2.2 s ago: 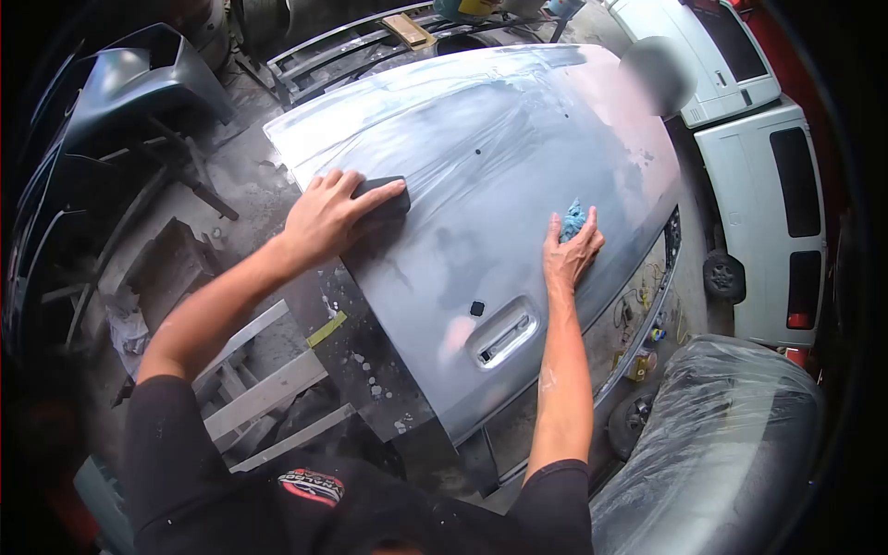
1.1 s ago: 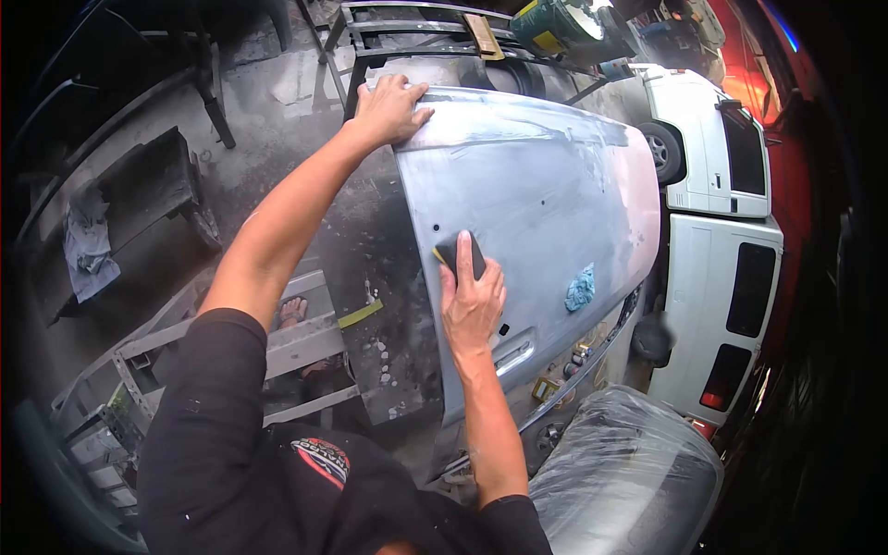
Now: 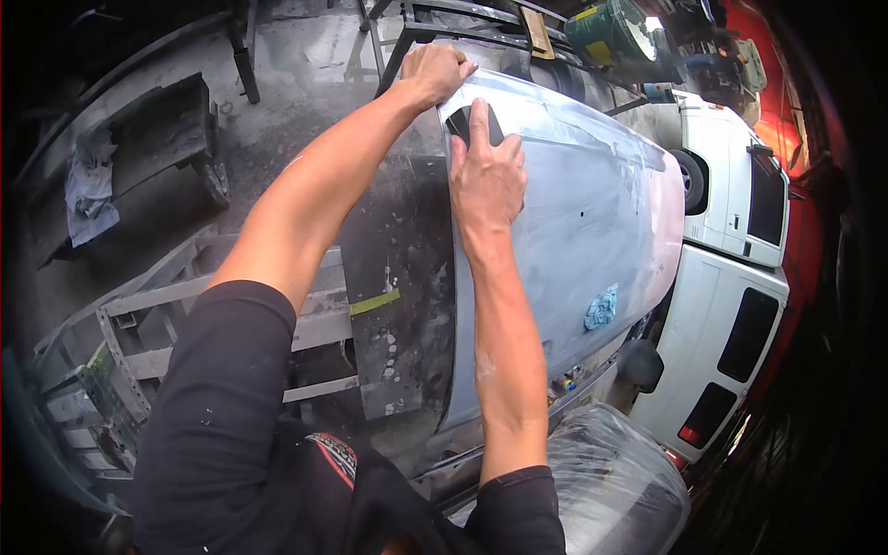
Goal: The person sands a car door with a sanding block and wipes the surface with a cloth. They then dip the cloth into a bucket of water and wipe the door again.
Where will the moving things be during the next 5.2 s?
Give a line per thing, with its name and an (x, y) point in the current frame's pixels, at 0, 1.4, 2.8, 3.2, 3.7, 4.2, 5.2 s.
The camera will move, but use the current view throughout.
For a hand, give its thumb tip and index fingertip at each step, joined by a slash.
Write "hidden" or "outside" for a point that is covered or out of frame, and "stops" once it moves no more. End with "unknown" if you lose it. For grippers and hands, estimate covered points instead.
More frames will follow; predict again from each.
black and yellow sanding block: (475, 129) (532, 142) (479, 145) (472, 144) (506, 116) (539, 122) (487, 134)
right hand: (459, 143)/(486, 100) (524, 154)/(557, 134) (460, 157)/(484, 109) (453, 163)/(477, 116) (493, 125)/(518, 96) (514, 130)/(547, 104) (463, 147)/(504, 117)

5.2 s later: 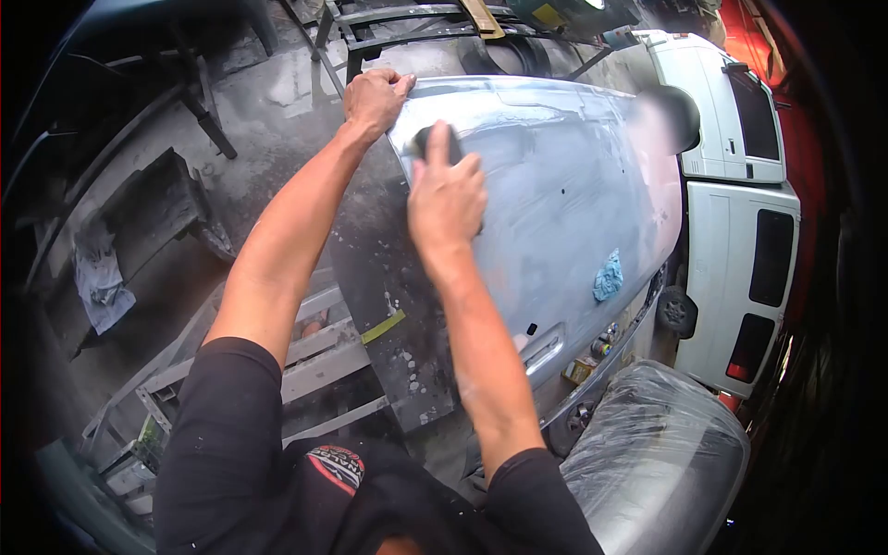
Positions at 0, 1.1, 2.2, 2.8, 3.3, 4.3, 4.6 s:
black and yellow sanding block: (436, 147) (557, 132) (443, 147) (447, 219) (505, 200) (608, 140) (562, 163)
left hand: (415, 79)/(402, 83) (414, 75)/(399, 82) (412, 78)/(398, 84) (415, 76)/(400, 82) (412, 75)/(397, 84) (485, 162)/(464, 116) (473, 137)/(468, 113)
right hand: (417, 166)/(448, 126) (540, 139)/(567, 119) (434, 177)/(443, 127) (432, 239)/(446, 192) (487, 219)/(506, 177) (596, 145)/(620, 134) (541, 178)/(574, 152)

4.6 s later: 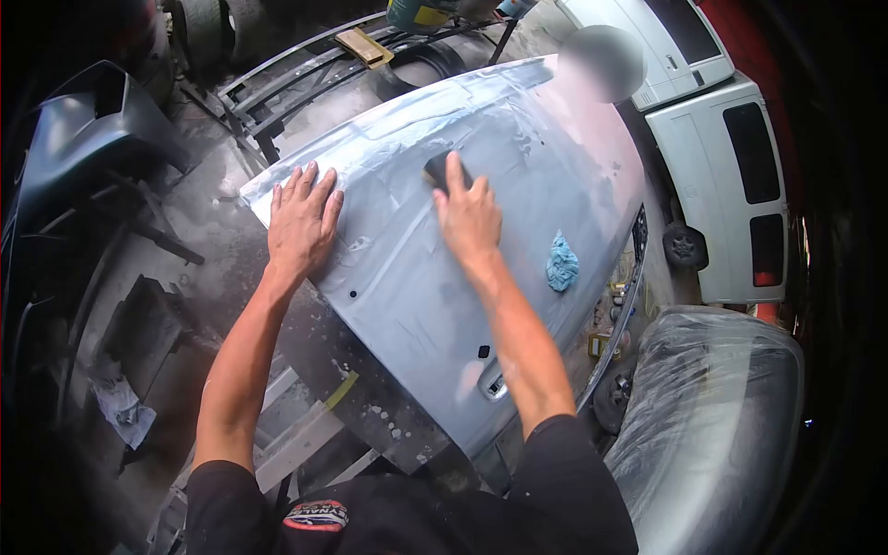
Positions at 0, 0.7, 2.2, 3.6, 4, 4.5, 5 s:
black and yellow sanding block: (447, 173) (431, 154) (488, 106) (478, 105) (456, 132) (496, 138) (519, 150)
right hand: (434, 199)/(454, 157) (424, 180)/(438, 138) (479, 120)/(497, 94) (471, 119)/(489, 92) (448, 151)/(464, 113) (490, 155)/(506, 122) (512, 168)/(528, 136)

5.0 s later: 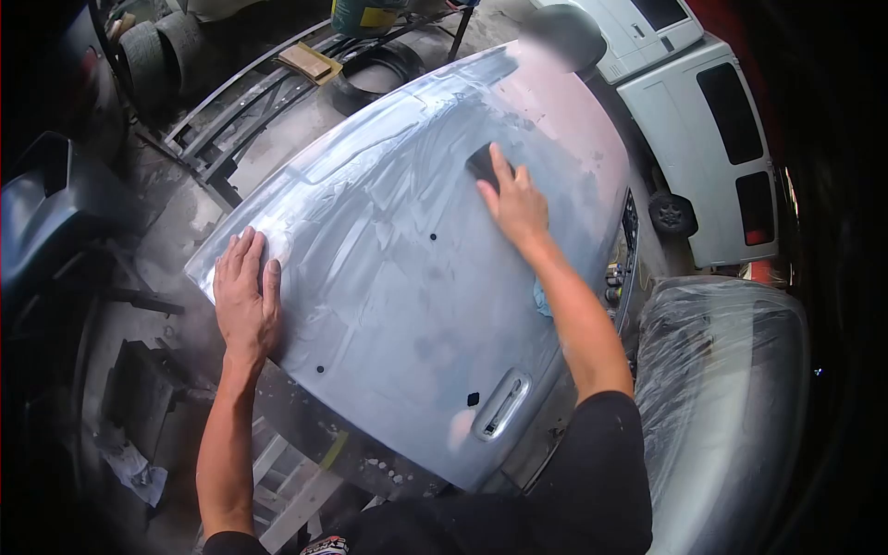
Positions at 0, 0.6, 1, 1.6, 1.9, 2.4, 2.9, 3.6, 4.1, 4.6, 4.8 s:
black and yellow sanding block: (488, 165) (504, 134) (501, 171) (512, 120) (497, 215) (501, 223) (471, 216) (489, 126) (466, 120) (479, 115) (475, 115)
right hand: (482, 187)/(497, 146) (496, 149)/(512, 117) (496, 193)/(506, 152) (505, 134)/(520, 105) (492, 225)/(501, 180) (499, 235)/(509, 189) (469, 226)/(473, 177) (483, 144)/(494, 109) (463, 140)/(471, 101) (474, 133)/(485, 99) (470, 135)/(480, 97)

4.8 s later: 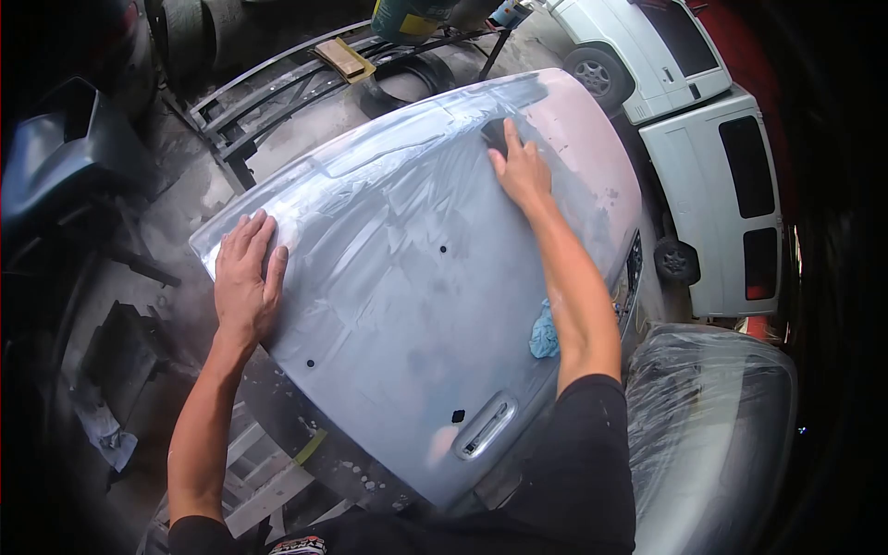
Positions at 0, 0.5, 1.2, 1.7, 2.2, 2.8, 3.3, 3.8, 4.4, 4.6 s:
black and yellow sanding block: (501, 136) (498, 157) (503, 217) (505, 230) (506, 235) (503, 174) (492, 190) (460, 192) (486, 173) (487, 148)
right hand: (493, 155)/(509, 119) (492, 178)/(504, 139) (495, 245)/(509, 200) (499, 256)/(508, 210) (503, 247)/(513, 202) (497, 196)/(510, 157) (489, 211)/(499, 167) (450, 218)/(466, 172) (480, 191)/(497, 150) (477, 166)/(496, 130)

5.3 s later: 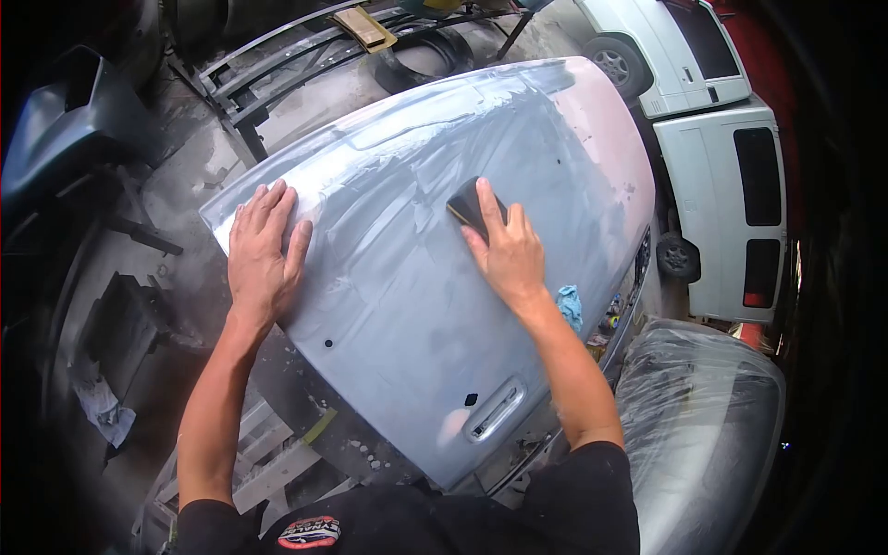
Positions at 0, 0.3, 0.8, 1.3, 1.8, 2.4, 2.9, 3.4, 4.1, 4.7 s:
black and yellow sanding block: (476, 207) (527, 111) (575, 142) (420, 372) (418, 404) (491, 342) (499, 314) (510, 299) (555, 234) (581, 218)
left hand: (301, 224)/(291, 191) (300, 230)/(288, 197) (304, 226)/(291, 193) (306, 232)/(290, 195) (327, 260)/(306, 218) (343, 267)/(309, 215) (344, 266)/(312, 213) (342, 267)/(312, 215) (340, 266)/(312, 215) (328, 256)/(310, 208)
right hand: (471, 218)/(486, 170) (514, 127)/(536, 99) (565, 151)/(588, 134) (406, 386)/(433, 355) (405, 415)/(433, 393) (470, 358)/(506, 325) (478, 334)/(513, 298) (495, 315)/(529, 279) (537, 251)/(572, 220) (566, 230)/(597, 209)

